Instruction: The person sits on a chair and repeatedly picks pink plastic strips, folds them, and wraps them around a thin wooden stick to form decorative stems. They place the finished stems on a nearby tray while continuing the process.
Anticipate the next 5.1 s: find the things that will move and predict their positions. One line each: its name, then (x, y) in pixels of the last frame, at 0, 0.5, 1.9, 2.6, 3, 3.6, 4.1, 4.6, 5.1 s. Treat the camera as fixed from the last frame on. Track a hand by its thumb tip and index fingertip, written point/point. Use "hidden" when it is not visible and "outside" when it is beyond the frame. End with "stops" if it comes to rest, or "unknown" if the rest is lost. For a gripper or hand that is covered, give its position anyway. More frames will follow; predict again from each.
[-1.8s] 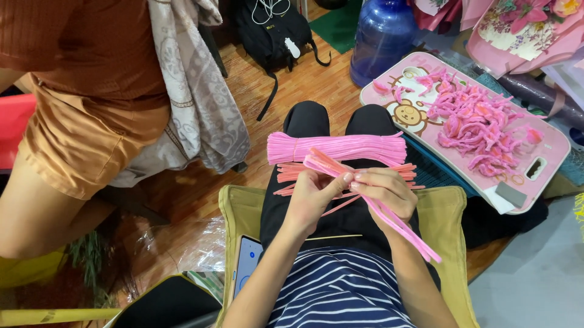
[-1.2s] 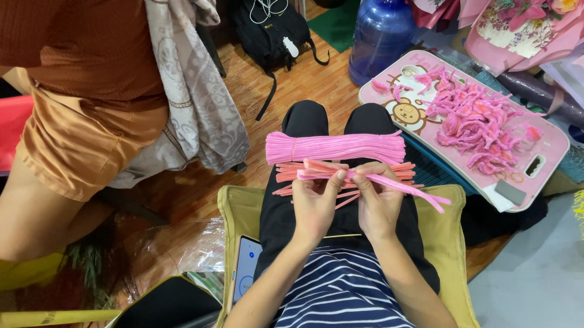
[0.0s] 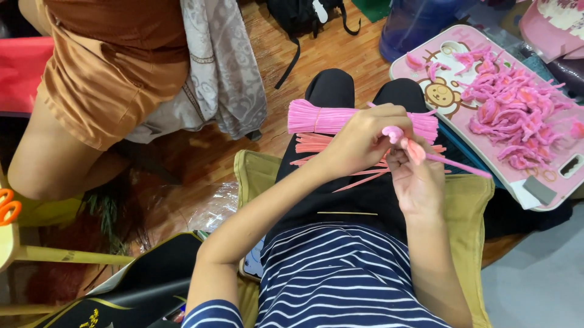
pink and coral pipe cleaner bunch: (404, 143) (385, 140) (379, 151) (393, 138) (392, 130) (392, 127) (389, 135) (376, 131) (372, 131)
left hand: (402, 135)/(413, 138) (392, 135)/(388, 132) (385, 143)/(383, 149) (374, 131)/(392, 122) (402, 125)/(411, 121) (390, 137)/(394, 126) (395, 139)/(401, 136) (377, 124)/(389, 132) (375, 127)/(386, 130)
right hand: (407, 143)/(405, 136) (386, 144)/(391, 140) (380, 154)/(380, 150) (396, 144)/(398, 139) (401, 133)/(395, 138) (401, 138)/(418, 116) (417, 126)/(424, 121) (406, 155)/(398, 167) (410, 136)/(413, 137)

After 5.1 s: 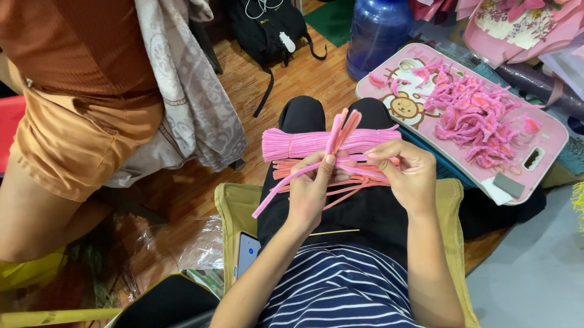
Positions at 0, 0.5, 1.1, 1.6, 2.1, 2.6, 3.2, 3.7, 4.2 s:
pink and coral pipe cleaner bunch: (332, 157) (329, 156) (326, 155) (337, 159) (341, 163) (359, 174) (347, 172) (334, 163) (337, 166)
left hand: (333, 153)/(345, 154) (330, 152)/(341, 153) (326, 152)/(334, 148) (342, 158)/(347, 156) (346, 162)/(353, 165) (358, 180)/(363, 176) (354, 170)/(354, 173) (337, 161)/(340, 167) (343, 163)/(343, 167)
right hand: (367, 157)/(370, 158) (370, 157)/(372, 154) (364, 163)/(363, 165) (368, 159)/(370, 161) (376, 143)/(380, 125) (359, 157)/(365, 159) (372, 153)/(374, 142) (370, 155)/(374, 145) (361, 161)/(362, 155)

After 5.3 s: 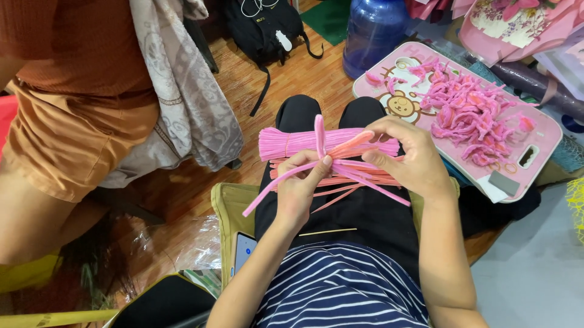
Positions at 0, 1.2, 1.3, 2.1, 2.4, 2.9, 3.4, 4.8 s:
pink and coral pipe cleaner bunch: (328, 159) (292, 145) (293, 144) (307, 150) (337, 169) (341, 172) (336, 168) (259, 147)
thin wooden stick: (328, 231) (328, 231) (328, 231) (336, 242) (371, 184) (404, 155) (418, 147) (285, 209)
left hand: (333, 156)/(333, 161) (297, 144)/(297, 144) (298, 144)/(296, 141) (307, 147)/(305, 151) (340, 170)/(336, 171) (343, 175)/(337, 173) (336, 167)/(332, 166) (254, 141)/(263, 148)
right hand: (358, 153)/(362, 138) (332, 214)/(330, 216) (326, 225)/(326, 226) (343, 231)/(336, 239) (374, 184)/(375, 164) (408, 163)/(417, 157) (418, 155)/(425, 148) (301, 207)/(304, 215)

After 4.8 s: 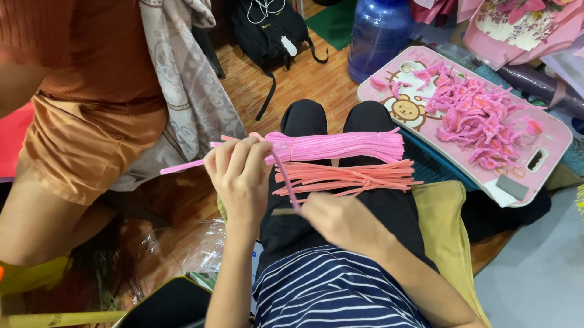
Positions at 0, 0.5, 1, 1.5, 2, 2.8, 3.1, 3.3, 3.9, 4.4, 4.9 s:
pink and coral pipe cleaner bunch: (265, 150) (320, 162) (314, 157) (318, 163) (326, 170) (323, 158) (320, 157) (320, 159) (328, 164) (329, 164) (324, 160)
thin wooden stick: (290, 211) (406, 149) (392, 142) (380, 135) (369, 130) (325, 223) (367, 137) (332, 208) (332, 209) (335, 194) (346, 166)
left hand: (260, 144)/(269, 151) (322, 158)/(322, 168) (313, 155)/(314, 162) (315, 156)/(314, 163) (326, 177)/(324, 183) (323, 164)/(323, 167) (317, 160)/(316, 167) (321, 162)/(319, 168) (328, 167)/(325, 172) (332, 167)/(328, 173) (326, 163)/(323, 169)
right hand: (306, 209)/(308, 217) (415, 156)/(415, 161) (366, 166)/(365, 169) (392, 186)/(396, 187) (385, 147)/(384, 153) (341, 218)/(347, 217) (381, 148)/(381, 148) (343, 201)/(351, 202) (351, 206)/(356, 207) (354, 194)/(357, 196) (357, 173)/(361, 176)

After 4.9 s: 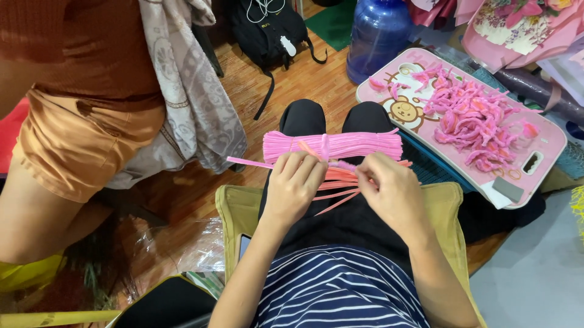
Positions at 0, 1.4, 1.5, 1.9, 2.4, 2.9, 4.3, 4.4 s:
pink and coral pipe cleaner bunch: (324, 159) (319, 156) (323, 159) (337, 177) (340, 175) (334, 168) (274, 140) (273, 139)
thin wooden stick: (345, 166) (346, 170) (348, 172) (356, 175) (355, 175) (350, 163) (369, 134) (372, 129)
left hand: (326, 162)/(322, 169) (320, 157)/(321, 164) (324, 159)/(324, 166) (333, 171)/(333, 173) (342, 178)/(343, 175) (331, 169)/(331, 165) (273, 143)/(274, 126) (271, 142)/(272, 126)
right hand: (356, 173)/(361, 176) (354, 175)/(356, 177) (357, 180)/(360, 180) (364, 174)/(363, 178) (356, 175)/(358, 178) (357, 166)/(359, 164) (386, 157)/(377, 141) (381, 154)/(371, 147)

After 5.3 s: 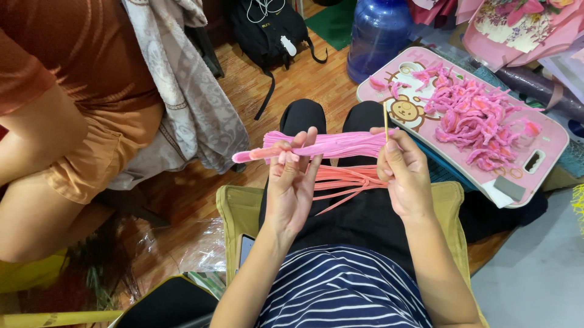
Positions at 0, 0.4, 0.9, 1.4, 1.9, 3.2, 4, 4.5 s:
pink and coral pipe cleaner bunch: (287, 153) (296, 157) (307, 168) (322, 168) (364, 202) (292, 143) (315, 173) (290, 145)
thin wooden stick: (386, 126) (393, 122) (396, 120) (392, 120) hidden (381, 137) (380, 146) (379, 150)
left hand: (290, 153)/(288, 152) (298, 156)/(298, 155) (309, 163)/(314, 166) (324, 169)/(327, 167) (355, 203)/(362, 199) (293, 146)/(297, 146) (292, 169)/(314, 170) (293, 150)/(297, 149)
right hand: (387, 141)/(375, 127) (398, 137)/(386, 124) (403, 135)/(388, 130) (397, 136)/(388, 134) (358, 150)/(353, 152) (390, 153)/(388, 151) (321, 192)/(315, 188) (382, 161)/(377, 160)

